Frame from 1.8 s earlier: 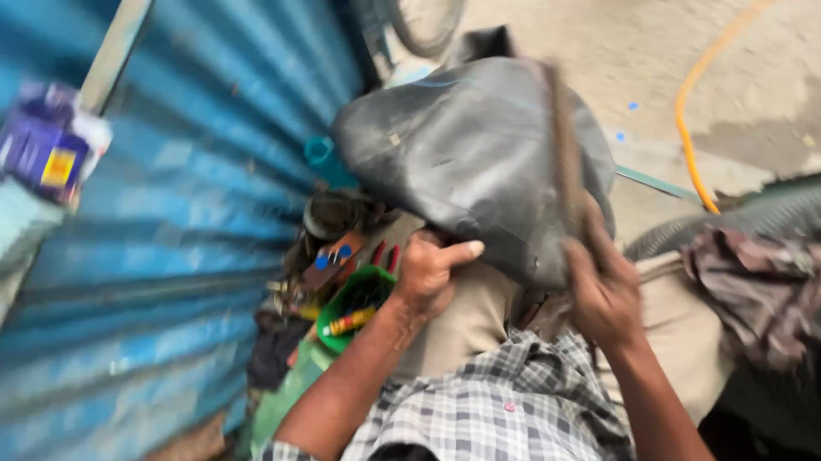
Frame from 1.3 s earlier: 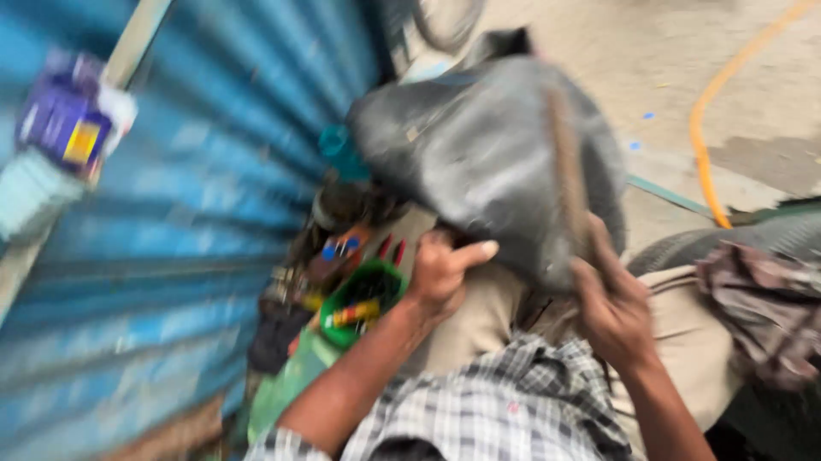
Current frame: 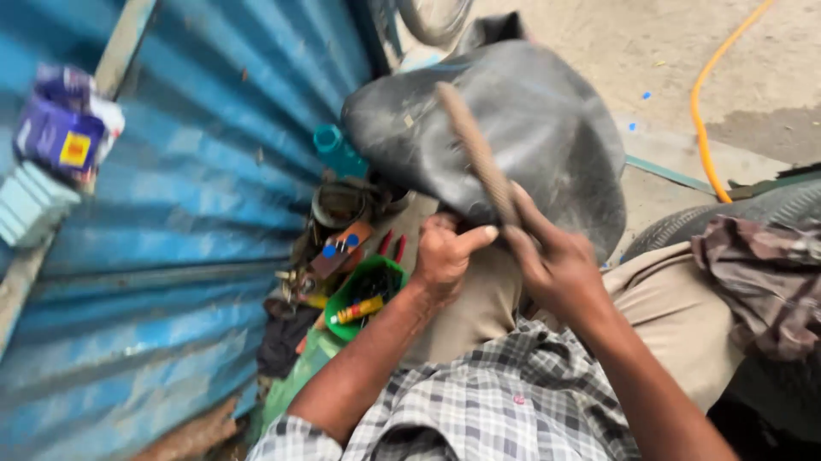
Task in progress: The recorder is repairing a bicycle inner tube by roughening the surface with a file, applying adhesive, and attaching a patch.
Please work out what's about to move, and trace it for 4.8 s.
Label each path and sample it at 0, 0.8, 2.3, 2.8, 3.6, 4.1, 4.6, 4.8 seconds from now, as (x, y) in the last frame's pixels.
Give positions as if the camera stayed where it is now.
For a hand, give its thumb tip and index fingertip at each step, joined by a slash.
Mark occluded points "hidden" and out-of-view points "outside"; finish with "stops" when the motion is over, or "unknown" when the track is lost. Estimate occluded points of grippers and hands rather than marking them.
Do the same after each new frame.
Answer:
rusty metal hand file: (484, 166) (567, 208) (488, 191) (485, 176) (497, 223) (525, 221) (457, 140) (555, 200)
black rubber inner tube: (503, 143) (500, 141) (504, 142) (498, 143) (482, 140) (491, 136) (493, 129) (488, 138)
left hand: (492, 232)/(492, 215) (482, 229)/(479, 210) (478, 216)/(469, 189) (476, 217)/(469, 190) (467, 212)/(457, 182) (472, 225)/(464, 190) (468, 218)/(459, 185) (468, 223)/(460, 199)
right hand: (513, 235)/(520, 187) (572, 280)/(583, 235) (510, 258)/(519, 213) (510, 231)/(516, 189) (525, 283)/(527, 240) (553, 282)/(555, 242) (508, 201)/(507, 159) (576, 260)/(586, 219)

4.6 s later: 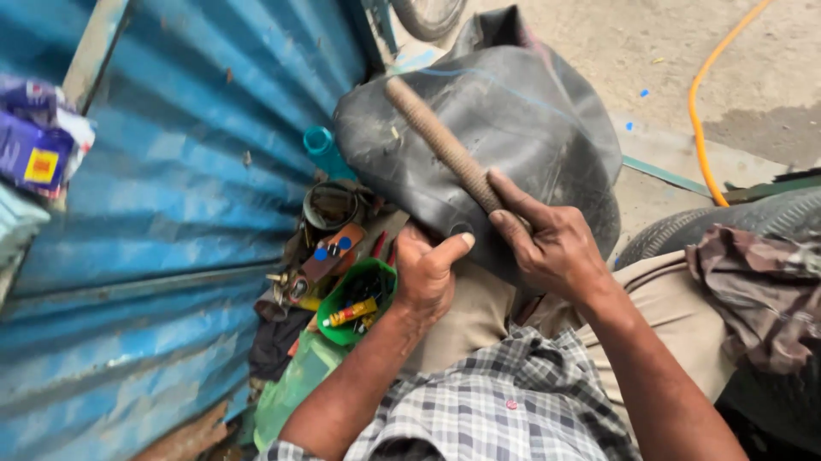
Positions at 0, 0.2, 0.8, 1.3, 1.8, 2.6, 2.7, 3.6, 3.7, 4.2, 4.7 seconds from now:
rusty metal hand file: (459, 158) (559, 219) (491, 211) (479, 190) (501, 214) (547, 243) (521, 266) (529, 250) (506, 227) (501, 226) (499, 232)
left hand: (469, 239)/(460, 204) (469, 243)/(462, 218) (468, 241)/(462, 206) (467, 240)/(464, 209) (473, 245)/(469, 215) (484, 247)/(474, 217) (482, 244)/(475, 209) (476, 242)/(470, 216) (480, 244)/(472, 219) (482, 248)/(479, 225) (480, 251)/(474, 224)
right hand: (510, 222)/(510, 177) (581, 282)/(591, 239) (526, 271)/(524, 227) (520, 247)/(516, 203) (537, 275)/(537, 234) (563, 313)/(567, 273) (545, 318)/(549, 278) (557, 295)/(563, 255) (534, 298)/(536, 258) (525, 291)/(531, 249) (521, 294)/(529, 249)

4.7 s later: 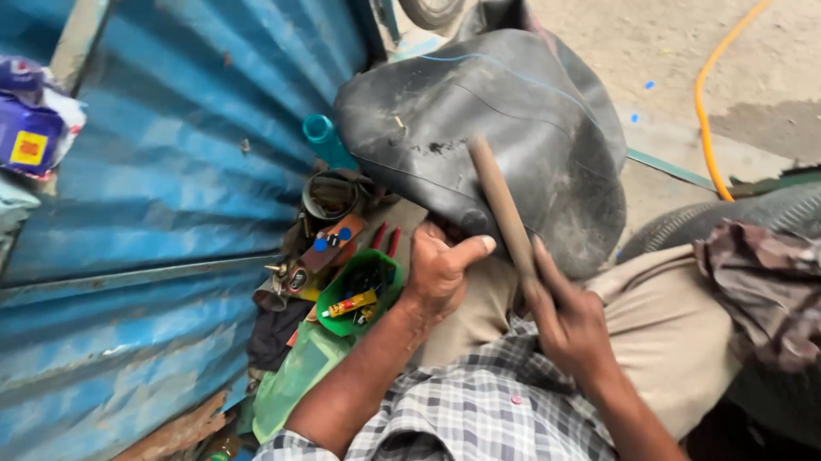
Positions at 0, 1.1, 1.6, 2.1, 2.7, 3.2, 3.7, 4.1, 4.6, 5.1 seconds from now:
rusty metal hand file: (509, 223) (487, 146) (497, 139) (518, 145) (542, 227) (529, 256) (520, 256) (539, 222) (501, 223) (492, 221)
black rubber inner tube: (498, 138) (502, 138) (499, 143) (489, 143) (502, 143) (502, 143) (496, 141) (491, 144) (482, 138) (477, 137)
left hand: (490, 243)/(484, 214) (493, 238)/(485, 208) (488, 237)/(479, 205) (475, 238)/(464, 207) (488, 234)/(475, 199) (481, 228)/(471, 201) (477, 228)/(466, 193) (475, 223)/(462, 196) (469, 216)/(447, 187) (469, 214)/(450, 183)
right hand: (531, 287)/(540, 241) (532, 241)/(546, 195) (518, 215)/(535, 167) (534, 210)/(546, 165) (562, 303)/(572, 258) (559, 309)/(568, 264) (548, 306)/(556, 262) (556, 293)/(568, 253) (515, 293)/(528, 247) (517, 276)/(526, 228)

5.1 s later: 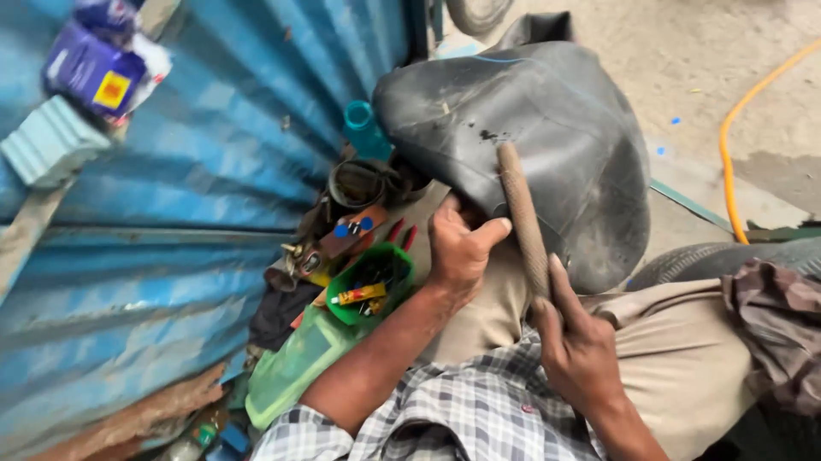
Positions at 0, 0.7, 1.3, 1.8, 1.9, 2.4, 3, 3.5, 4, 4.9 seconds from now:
rusty metal hand file: (529, 232) (597, 202) (544, 207) (537, 191) (567, 157) (598, 245) (569, 272) (559, 258) (548, 207) (554, 346)
black rubber inner tube: (529, 147) (541, 154) (539, 150) (541, 157) (546, 163) (551, 162) (545, 158) (544, 155) (537, 157) (532, 146)
left hand: (508, 222)/(493, 189) (508, 225)/(504, 181) (506, 236)/(506, 204) (505, 241)/(513, 209) (505, 242)/(514, 201) (513, 241)/(522, 209) (510, 242)/(517, 209) (514, 241)/(516, 214) (511, 241)/(516, 213) (398, 207)/(399, 192)
right hand: (547, 290)/(562, 244) (601, 269)/(616, 224) (566, 270)/(572, 226) (560, 254)/(564, 208) (575, 228)/(588, 182) (599, 321)/(612, 281) (577, 336)/(585, 295) (564, 323)/(573, 280) (560, 277)/(574, 235) (594, 385)/(592, 348)

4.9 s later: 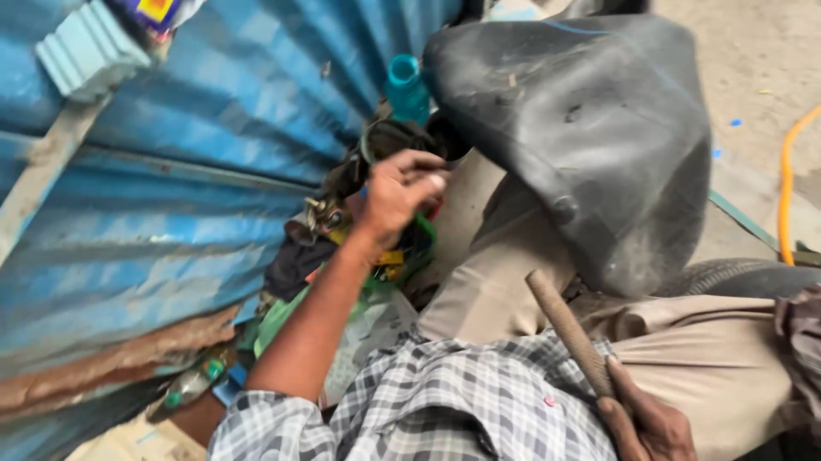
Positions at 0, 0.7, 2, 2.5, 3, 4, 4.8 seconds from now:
yellow glue tube: (389, 257) (397, 253) (620, 308) (648, 289) (662, 246) (664, 231) (676, 216)
small white glue cap: hidden hidden (548, 288) (580, 265) (589, 229) (595, 215) (581, 198)
left hand: (439, 181)/(441, 165) (386, 253)/(389, 243) (543, 309)/(550, 289) (562, 285)/(563, 246) (578, 246)/(580, 212) (583, 229)/(594, 200) (574, 208)/(586, 180)
right hand: (612, 397)/(617, 359) (653, 356)/(667, 334) (662, 318)/(669, 289) (694, 301)/(719, 259) (704, 258)/(729, 211) (702, 239)/(717, 199) (709, 221)/(754, 192)

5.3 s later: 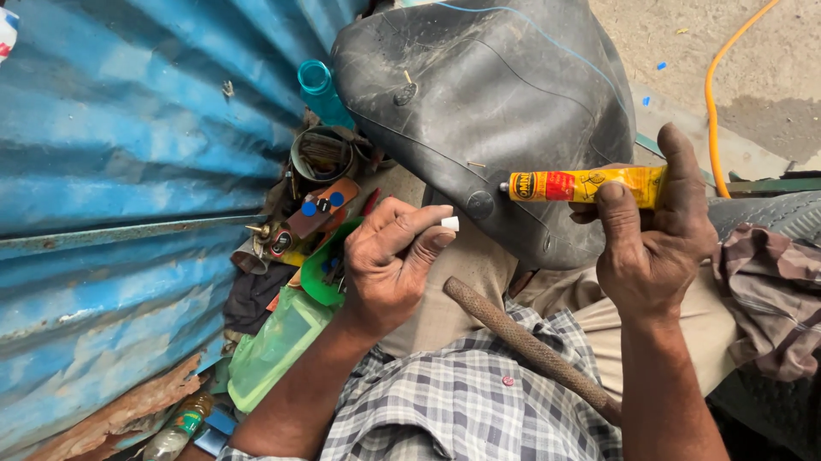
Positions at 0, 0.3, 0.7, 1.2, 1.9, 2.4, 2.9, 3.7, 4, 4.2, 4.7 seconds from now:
yellow glue tube: (584, 186) (584, 185) (583, 186) (579, 189) (554, 182) (633, 192) (544, 228) (546, 260) (550, 260) (543, 259) (535, 253)
small white glue cap: (450, 224) (453, 230) (451, 230) (453, 231) (453, 234) (448, 228) (457, 239) (464, 269) (466, 270) (462, 270) (458, 263)
left hand: (452, 235)/(450, 209) (454, 241)/(451, 216) (455, 239)/(449, 216) (455, 240)/(451, 218) (455, 242)/(451, 223) (443, 234)/(452, 226) (455, 245)/(462, 232) (465, 273)/(456, 269) (454, 259)/(461, 288) (468, 285)/(458, 268) (460, 277)/(439, 242)
right hand: (610, 186)/(660, 141) (610, 185)/(658, 138) (608, 186)/(663, 139) (603, 190)/(661, 140) (561, 181)/(611, 118) (681, 198)/(736, 144) (584, 226)/(609, 166) (577, 263)/(609, 206) (576, 265)/(614, 212) (584, 263)/(593, 205) (568, 253)/(583, 202)

